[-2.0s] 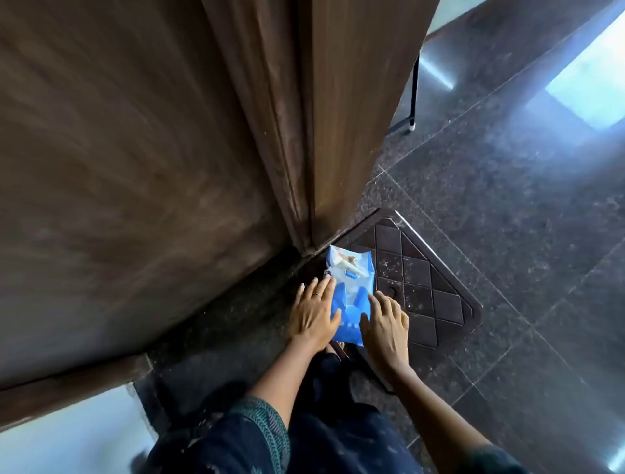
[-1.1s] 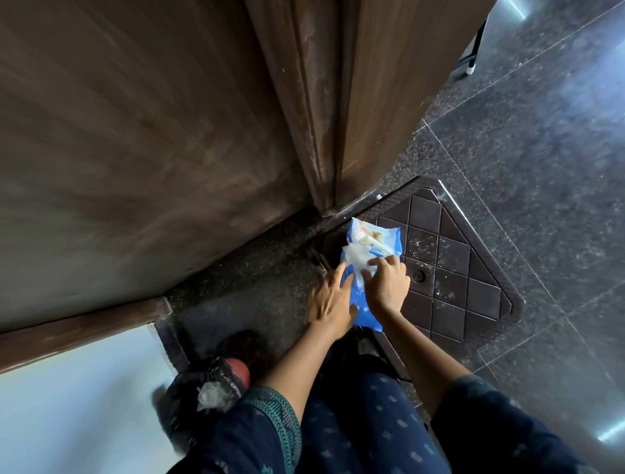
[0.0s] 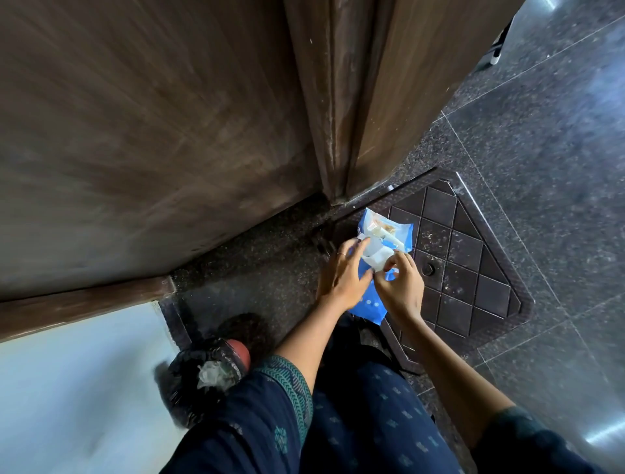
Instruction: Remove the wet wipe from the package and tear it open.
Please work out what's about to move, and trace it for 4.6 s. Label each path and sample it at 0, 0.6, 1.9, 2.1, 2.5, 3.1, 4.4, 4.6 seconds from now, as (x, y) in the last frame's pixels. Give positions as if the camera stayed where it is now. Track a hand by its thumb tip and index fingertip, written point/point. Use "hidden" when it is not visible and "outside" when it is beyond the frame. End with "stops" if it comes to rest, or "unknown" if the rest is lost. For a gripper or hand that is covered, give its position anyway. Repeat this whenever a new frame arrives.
white wet wipe: (378, 253) (380, 250) (339, 244) (325, 239) (317, 244) (301, 279) (112, 410) (107, 420)
left hand: (370, 272)/(367, 242) (372, 254)/(365, 250) (330, 239)/(347, 247) (305, 235)/(325, 232) (290, 235)/(314, 228) (303, 258)/(307, 257) (84, 378)/(75, 383) (73, 383)/(63, 393)
right hand: (380, 272)/(385, 271) (389, 251)/(394, 256) (336, 253)/(364, 241) (355, 244)/(360, 245) (353, 272)/(364, 272) (313, 241)/(313, 241) (124, 356)/(101, 367) (99, 368)/(96, 375)

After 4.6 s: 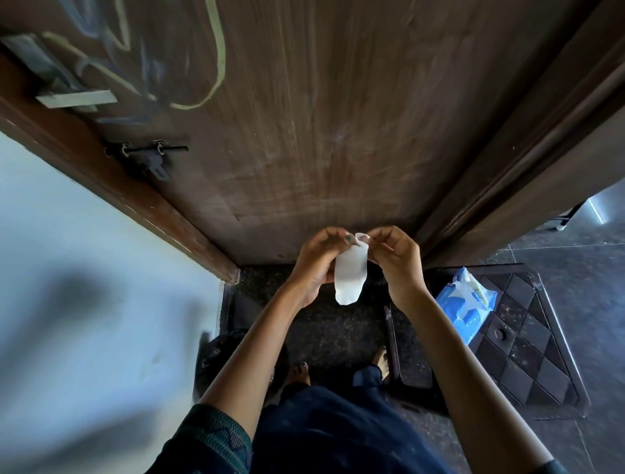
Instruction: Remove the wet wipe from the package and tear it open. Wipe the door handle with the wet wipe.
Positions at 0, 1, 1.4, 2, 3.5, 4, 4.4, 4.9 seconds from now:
white wet wipe: (351, 271) (278, 208) (318, 230) (414, 307) (405, 261) (306, 212) (212, 211) (66, 66)
white wet wipe piece: hidden (402, 263) (428, 281) (483, 295) (488, 283) hidden hidden hidden
left hand: (351, 240)/(350, 240) (289, 212)/(292, 211) (336, 229)/(336, 230) (410, 294)/(410, 295) (392, 237)/(395, 238) (263, 180)/(274, 186) (173, 193)/(151, 153) (36, 83)/outside
right hand: (362, 241)/(366, 241) (418, 235)/(422, 238) (455, 267)/(452, 271) (498, 309)/(499, 302) (410, 260)/(410, 258) (329, 172)/(329, 200) (214, 151)/(220, 171) (81, 68)/(96, 50)

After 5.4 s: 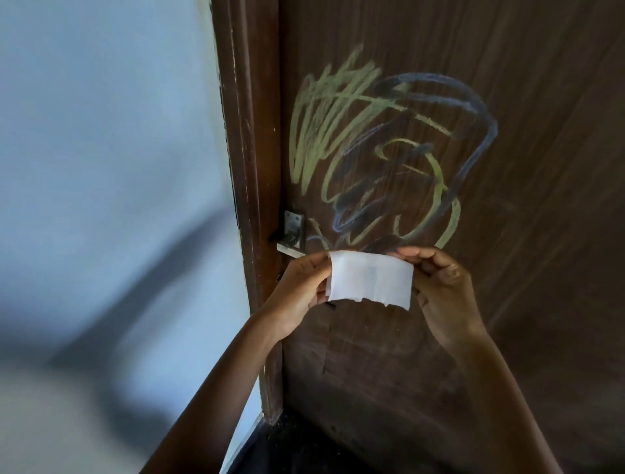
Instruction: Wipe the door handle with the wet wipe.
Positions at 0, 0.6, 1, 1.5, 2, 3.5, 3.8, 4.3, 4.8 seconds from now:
white wet wipe: (370, 279) (321, 288) (346, 247) (307, 259) hidden (278, 253) (287, 251) (301, 248) (296, 248)
left hand: (339, 258)/(353, 253) (307, 262)/(313, 265) (281, 268)/(299, 269) (275, 265)/(299, 268) (275, 271)/(298, 273) (255, 279)/(278, 275) (251, 277)/(273, 273) (250, 276)/(271, 271) (248, 279)/(268, 275)
right hand: (399, 266)/(397, 253) (331, 284)/(331, 277) (337, 240)/(340, 232) (305, 271)/(304, 260) (315, 274)/(305, 258) (282, 241)/(286, 239) (286, 248)/(287, 245) (290, 285)/(284, 250) (292, 289)/(284, 252)

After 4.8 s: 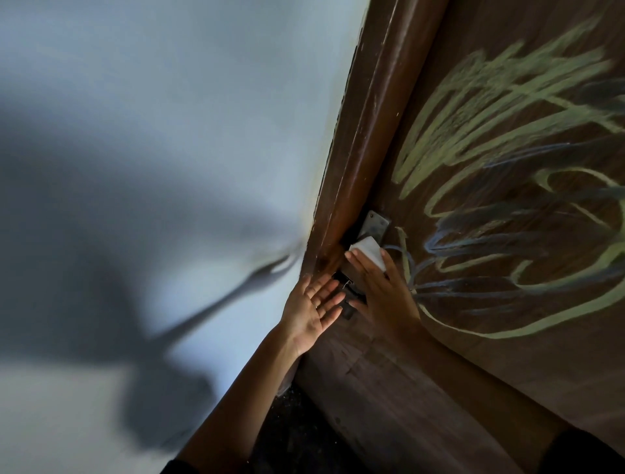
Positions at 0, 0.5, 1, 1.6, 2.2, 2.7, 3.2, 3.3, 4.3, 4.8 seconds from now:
white wet wipe: (368, 253) (363, 257) (359, 261) (366, 267) (351, 255) (364, 246) (374, 270) (374, 272) (359, 227) (356, 228)
left hand: (311, 277)/(333, 277) (323, 278)/(345, 279) (341, 270)/(367, 275) (344, 273)/(367, 281) (328, 271)/(356, 275) (321, 279)/(346, 281) (325, 282)/(352, 283) (328, 279)/(354, 282) (341, 269)/(350, 268) (347, 260)/(351, 256)
right hand: (353, 297)/(354, 255) (361, 278)/(358, 252) (364, 252)/(369, 246) (374, 277)/(372, 262) (360, 282)/(359, 245) (348, 290)/(347, 258) (381, 288)/(381, 278) (383, 285)/(381, 278) (381, 252)/(368, 223) (376, 249)/(370, 216)

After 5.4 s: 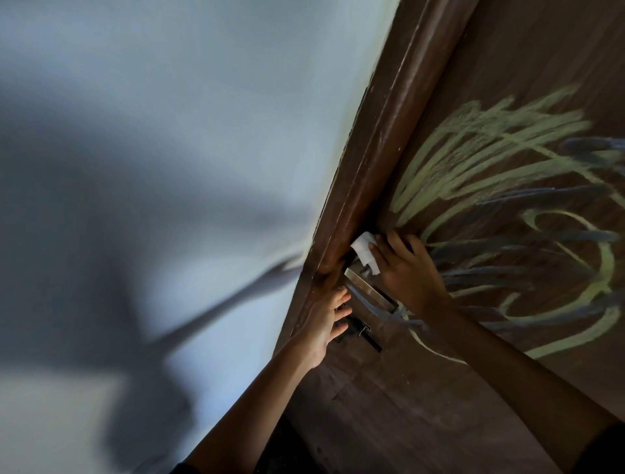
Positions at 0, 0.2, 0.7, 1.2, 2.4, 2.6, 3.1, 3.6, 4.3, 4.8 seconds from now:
white wet wipe: (365, 251) (364, 251) (365, 266) (368, 265) (361, 277) (365, 278) (349, 264) (360, 273) (375, 287) (364, 289)
left hand: (341, 289)/(349, 288) (344, 292)/(352, 293) (348, 299)/(351, 295) (383, 335)/(374, 291) (403, 300)/(374, 273) (409, 297)/(380, 271) (395, 306)/(371, 269) (387, 305)/(361, 271) (404, 313)/(380, 287) (384, 301)/(366, 281)
right hand: (377, 261)/(384, 242) (386, 265)/(389, 254) (392, 294)/(375, 266) (393, 299)/(380, 278) (414, 310)/(399, 302) (419, 312)/(405, 305) (422, 326)/(409, 318) (428, 333)/(411, 330) (441, 343)/(423, 339) (438, 349)/(422, 345)

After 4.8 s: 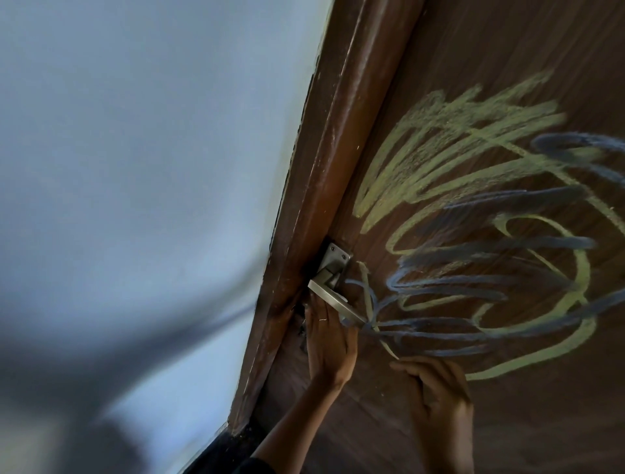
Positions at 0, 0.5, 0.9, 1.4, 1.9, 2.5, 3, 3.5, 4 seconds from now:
white wet wipe: (331, 301) (320, 304) (312, 327) (346, 320) (334, 308) (347, 316) (357, 324) (365, 354) (386, 345)
left hand: (352, 313)/(334, 291) (324, 317)/(315, 299) (302, 326)/(307, 319) (301, 316)/(322, 307) (289, 337)/(315, 339) (262, 340)/(289, 340) (271, 344)/(294, 345) (333, 345)/(346, 358) (355, 334)/(354, 333)
right hand: (410, 370)/(393, 365) (402, 375)/(382, 368) (355, 346)/(346, 335) (359, 319)/(360, 320) (347, 307)/(344, 303) (309, 284)/(304, 282) (367, 339)/(358, 321) (371, 351)/(369, 331) (421, 359)/(416, 347)

